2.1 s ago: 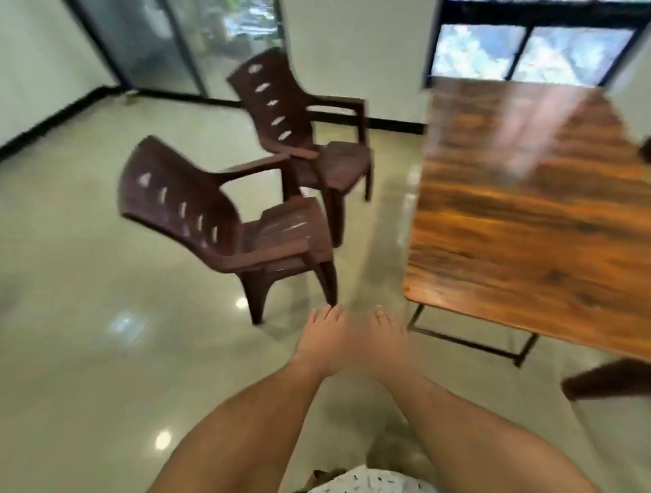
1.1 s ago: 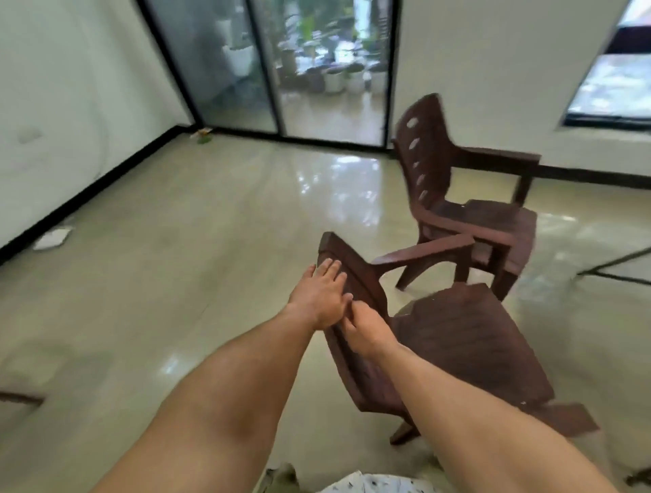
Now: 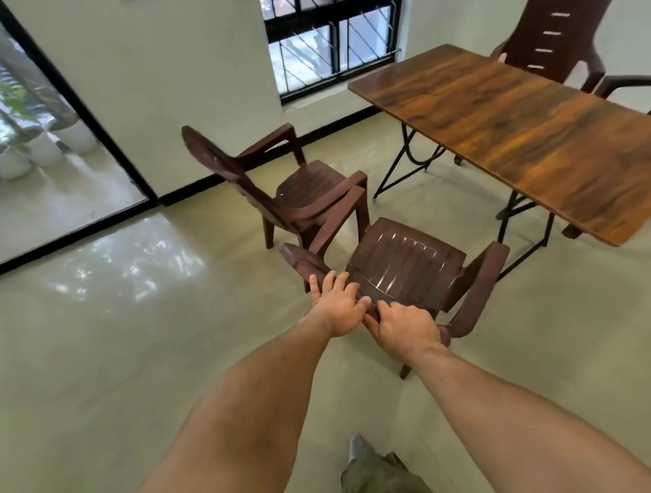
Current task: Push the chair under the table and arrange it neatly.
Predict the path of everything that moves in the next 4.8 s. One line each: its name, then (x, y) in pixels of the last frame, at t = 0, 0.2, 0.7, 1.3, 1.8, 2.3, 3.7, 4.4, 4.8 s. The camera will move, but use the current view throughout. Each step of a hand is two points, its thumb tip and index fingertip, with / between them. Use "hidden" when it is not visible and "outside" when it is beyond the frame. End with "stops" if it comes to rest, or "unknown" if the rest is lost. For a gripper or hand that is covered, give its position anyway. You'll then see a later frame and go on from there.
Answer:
maroon plastic armchair: (395, 276) (408, 260) (420, 243) (437, 248) (437, 249) (435, 249) (430, 251) stops
maroon plastic armchair: (285, 191) (285, 191) (285, 191) (285, 191) (285, 191) (285, 191) (288, 192) (345, 180) (352, 177)
left hand: (365, 294)/(355, 284) (375, 272)/(372, 263) (379, 230)/(383, 225) (393, 236)/(400, 231) (389, 241)/(390, 238) (386, 242)/(389, 237) (196, 144)/(218, 141) (270, 133)/(281, 135) (284, 131)/(289, 135)
right hand: (359, 313)/(378, 313) (379, 277)/(400, 285) (406, 253)/(412, 254) (412, 265)/(421, 255) (406, 252)/(421, 257) (402, 248)/(417, 248) (191, 146)/(215, 160) (273, 131)/(289, 139) (280, 130)/(298, 133)

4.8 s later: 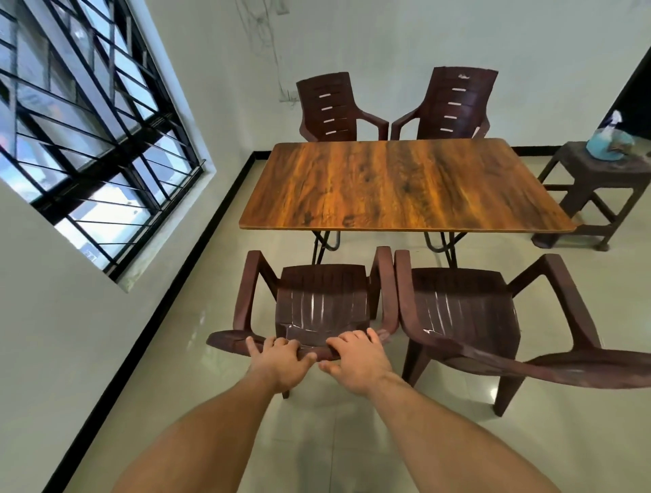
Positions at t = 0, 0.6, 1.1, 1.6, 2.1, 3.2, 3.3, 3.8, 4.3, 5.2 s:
maroon plastic armchair: (478, 323) (489, 323) (488, 325) (486, 326) (446, 217) stops
maroon plastic armchair: (317, 310) (318, 316) (319, 318) (316, 317) (307, 234) stops
maroon plastic armchair: (333, 114) (333, 114) (333, 114) (333, 114) (333, 114) (333, 114) (333, 114) (333, 114) (333, 114) (321, 105)
left hand: (312, 352)/(300, 346) (336, 363)/(361, 341) (336, 367)/(361, 344) (362, 361)/(360, 336) (286, 302)/(279, 285) (245, 196)/(259, 190) (253, 191)/(266, 186) (270, 158)/(291, 156) (294, 136)/(310, 136) (316, 81)/(322, 84)
right hand: (320, 359)/(328, 338) (479, 361)/(465, 338) (482, 367)/(464, 343) (453, 358)/(452, 323) (309, 295)/(317, 274) (249, 196)/(260, 191) (253, 190)/(265, 186) (276, 158)/(294, 157) (305, 130)/(315, 135) (312, 82)/(314, 90)

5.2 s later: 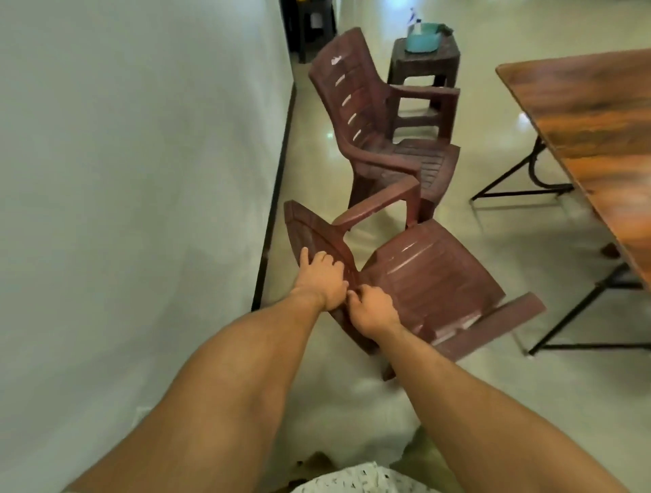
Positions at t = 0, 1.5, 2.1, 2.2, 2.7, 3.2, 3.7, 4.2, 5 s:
maroon plastic armchair: (397, 285) (446, 258) (460, 274) (462, 273) (474, 275) (476, 278) (481, 285) stops
maroon plastic armchair: (387, 142) (387, 142) (387, 142) (387, 142) (387, 142) (387, 142) (387, 142) (387, 142) (391, 123)
left hand: (347, 279)/(338, 266) (383, 244)/(395, 244) (405, 212)/(405, 218) (406, 212)/(403, 218) (416, 210)/(415, 212) (412, 207)/(429, 202) (397, 193)/(418, 191) (386, 103)/(400, 97) (346, 62)/(344, 71)
right hand: (350, 291)/(356, 297) (380, 251)/(403, 268) (387, 242)/(405, 265) (389, 240)/(409, 262) (408, 238)/(434, 256) (423, 227)/(413, 261) (420, 209)/(435, 233) (393, 100)/(411, 106) (344, 65)/(344, 84)

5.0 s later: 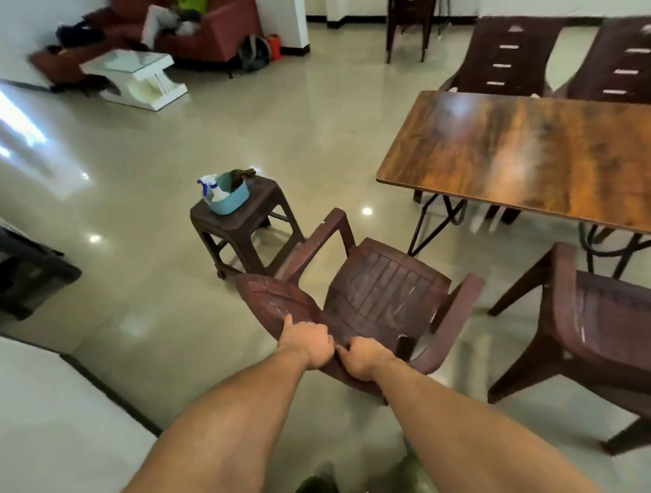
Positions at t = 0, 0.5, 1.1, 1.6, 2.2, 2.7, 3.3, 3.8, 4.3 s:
maroon plastic armchair: (600, 341) (600, 341) (600, 341) (600, 341) outside stops
maroon plastic armchair: (361, 305) (369, 302) (405, 276) (435, 276) (436, 278) (436, 282) stops
left hand: (331, 335)/(319, 339) (345, 326)/(330, 338) (426, 288)/(409, 306) (480, 292)/(459, 308) (512, 337)/(511, 327) (515, 337)/(523, 337) (509, 346)/(520, 342) (506, 348)/(518, 343) (529, 361)/(529, 331)
right hand: (336, 342)/(347, 355) (370, 344)/(374, 361) (458, 337)/(451, 325) (519, 331)/(504, 326) (648, 385)/(648, 337) outside outside outside outside

